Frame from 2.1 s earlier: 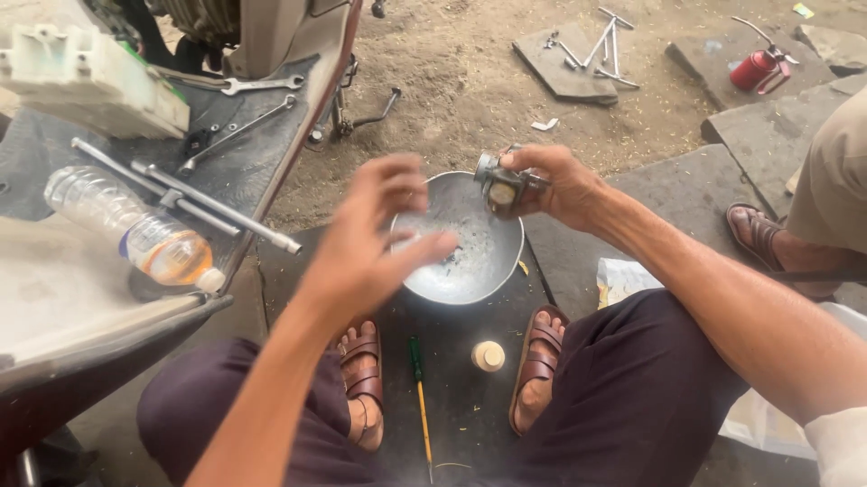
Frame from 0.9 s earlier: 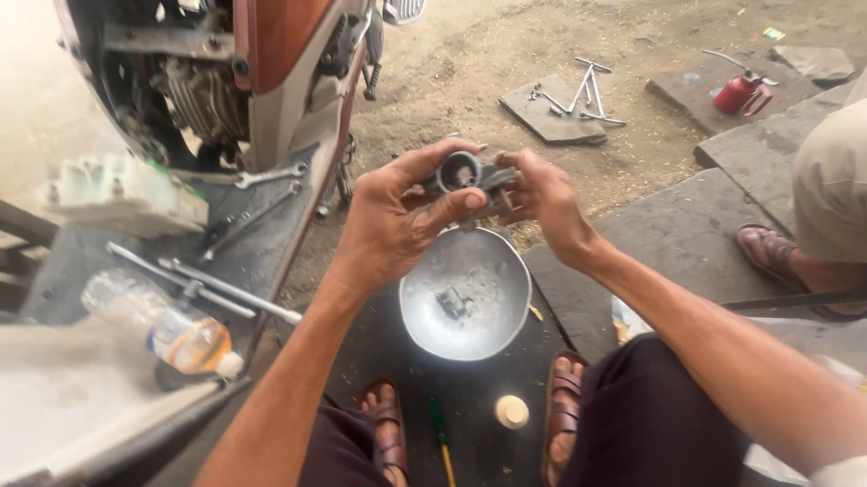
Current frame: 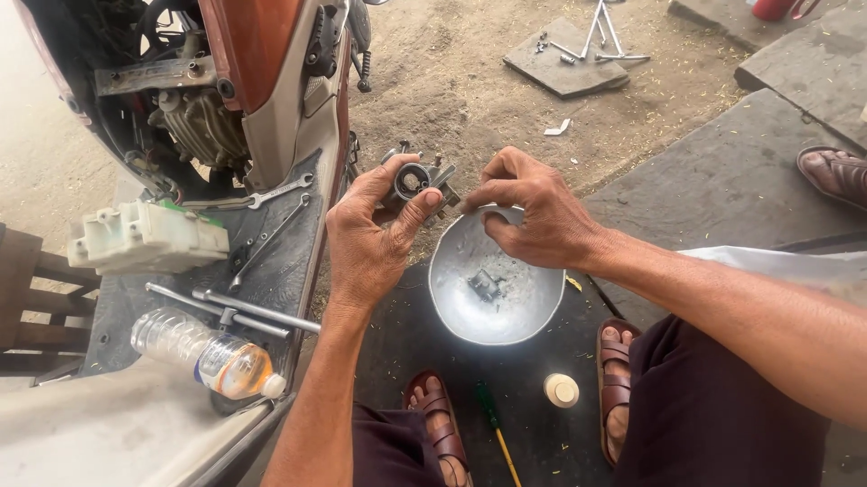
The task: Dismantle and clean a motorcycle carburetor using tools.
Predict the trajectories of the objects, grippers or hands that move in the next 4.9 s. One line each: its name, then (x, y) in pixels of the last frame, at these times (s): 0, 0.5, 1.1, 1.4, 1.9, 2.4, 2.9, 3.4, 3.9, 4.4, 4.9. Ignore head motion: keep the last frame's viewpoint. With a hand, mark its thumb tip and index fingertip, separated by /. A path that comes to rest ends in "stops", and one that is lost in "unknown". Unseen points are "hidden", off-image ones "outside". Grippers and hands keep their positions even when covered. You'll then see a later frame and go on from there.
grey metal carburetor: (419, 183) (420, 184) (424, 184) (424, 181) (424, 179) (421, 180) (422, 182) (425, 202) (433, 216) (430, 223) (429, 224)
left hand: (442, 200)/(420, 166) (443, 201)/(421, 166) (447, 205)/(424, 165) (449, 208)/(425, 163) (443, 216)/(425, 165) (434, 210)/(418, 163) (434, 209)/(418, 167) (393, 175)/(417, 180) (402, 178)/(440, 199) (405, 188)/(448, 212) (405, 189)/(444, 212)
right hand: (491, 219)/(472, 215) (485, 222)/(464, 209) (483, 226)/(467, 218) (484, 225)/(464, 214) (483, 225)/(461, 207) (481, 224)/(463, 214) (481, 224)/(461, 210) (477, 213)/(466, 186) (469, 187)/(448, 176) (461, 214)/(448, 190) (460, 224)/(450, 196)

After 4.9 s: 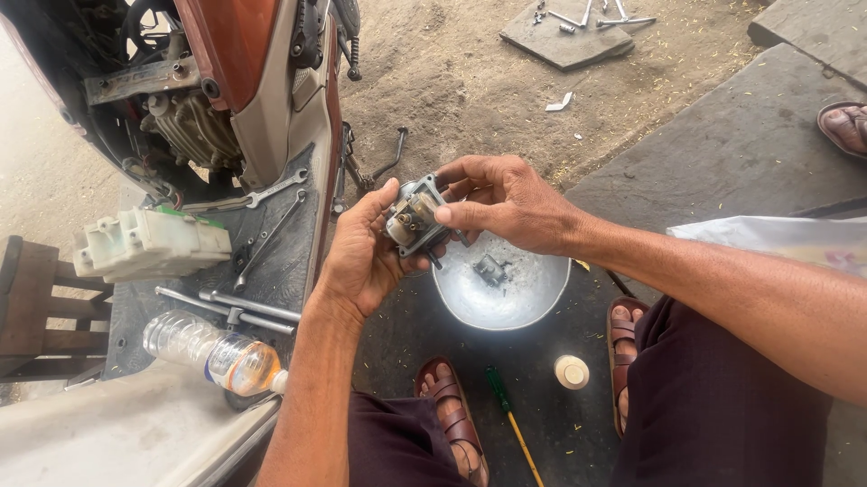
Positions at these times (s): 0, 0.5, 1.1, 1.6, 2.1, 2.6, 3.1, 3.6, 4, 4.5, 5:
grey metal carburetor: (416, 216) (416, 216) (419, 216) (418, 217) (417, 218) (417, 212) (411, 197) stops
left hand: (388, 182)/(431, 203) (390, 182)/(429, 202) (391, 182)/(428, 201) (389, 183)/(425, 201) (388, 183)/(426, 201) (385, 185)/(415, 188) (412, 216)/(399, 179) (417, 220)/(400, 179) (414, 221)/(399, 180) stops
right hand: (445, 215)/(436, 186) (441, 217)/(437, 187) (448, 202)/(441, 187) (451, 222)/(442, 184) (445, 223)/(440, 186) (454, 225)/(429, 172) (461, 234)/(418, 170) (448, 226)/(425, 177) (445, 234)/(422, 179) stops

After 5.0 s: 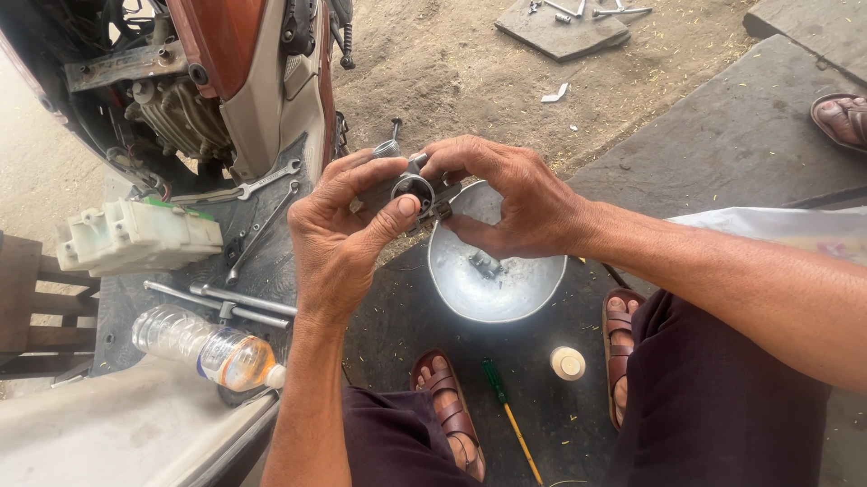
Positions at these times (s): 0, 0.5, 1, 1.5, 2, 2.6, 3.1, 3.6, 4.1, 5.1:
grey metal carburetor: (413, 191) (416, 192) (419, 197) (420, 203) (424, 205) (436, 198) (434, 202) (435, 205) (436, 208) (426, 199)
left hand: (413, 209)/(400, 172) (412, 207)/(400, 170) (408, 202)/(400, 172) (399, 193)/(398, 167) (381, 168)/(421, 188) (410, 210)/(430, 184) (401, 201)/(417, 180) (405, 206)/(419, 189) (408, 211)/(421, 195) (407, 224)/(403, 172)
right hand: (448, 228)/(424, 170) (449, 226)/(425, 172) (453, 231)/(423, 175) (457, 235)/(423, 173) (457, 223)/(438, 170) (463, 191)/(449, 177) (466, 216)/(442, 171) (467, 225)/(441, 175) (472, 232)/(442, 177) (473, 225)/(433, 167)

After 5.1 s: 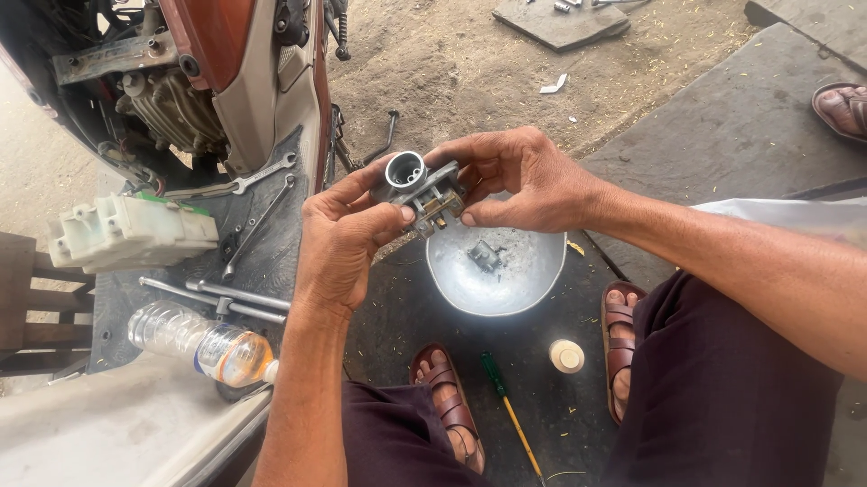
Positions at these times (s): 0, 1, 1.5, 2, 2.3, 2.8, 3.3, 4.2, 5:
left hand: (404, 218)/(399, 165) (422, 226)/(405, 162) (372, 174)/(408, 188) (433, 216)/(415, 159) (426, 230)/(408, 153) (432, 237)/(406, 152) (433, 233)/(408, 150) (440, 237)/(408, 153) (441, 238)/(410, 156)
right hand: (471, 218)/(430, 159) (462, 214)/(441, 160) (477, 206)/(441, 164) (477, 182)/(442, 171) (466, 189)/(458, 151) (456, 213)/(444, 160) (456, 209)/(446, 161) (458, 203)/(451, 167) (462, 208)/(451, 167)

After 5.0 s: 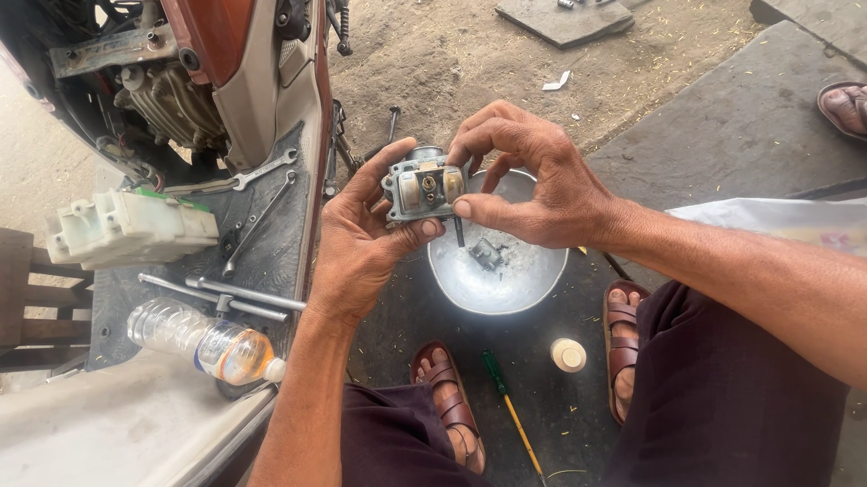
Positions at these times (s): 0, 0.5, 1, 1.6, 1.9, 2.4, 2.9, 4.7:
yellow screwdriver shaft: (522, 434) (522, 434) (522, 434) (522, 434) (522, 434) (522, 434) (522, 434) (451, 351)
green screwdriver handle: (493, 372) (493, 372) (493, 372) (493, 372) (493, 372) (493, 372) (493, 372) (438, 263)
right hand: (463, 205)/(452, 164) (468, 204)/(457, 168) (466, 207)/(460, 172) (463, 214)/(460, 176) (461, 214)/(459, 174) (460, 219)/(453, 168) (445, 230)/(444, 172) (471, 336)/(474, 335)

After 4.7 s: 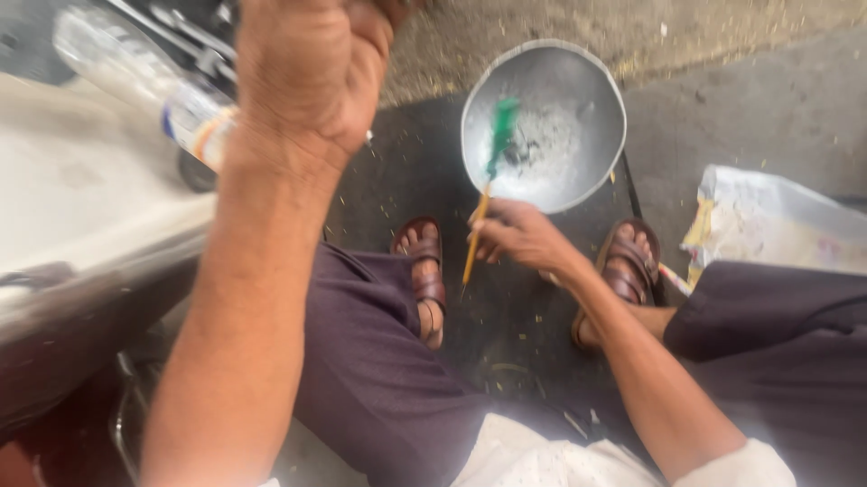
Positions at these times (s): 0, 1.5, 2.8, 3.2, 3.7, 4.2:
grey metal carburetor: hidden outside outside outside (556, 96) (582, 146)
yellow screwdriver shaft: (475, 235) hidden (503, 289) (568, 304) outside outside
green screwdriver handle: (503, 133) (453, 302) (462, 286) (462, 286) (462, 286) hidden
right hand: (475, 231)/(473, 233) (480, 316)/(485, 313) (482, 305)/(465, 298) (479, 268)/(463, 294) (728, 59)/(704, 57) (732, 141)/(727, 106)

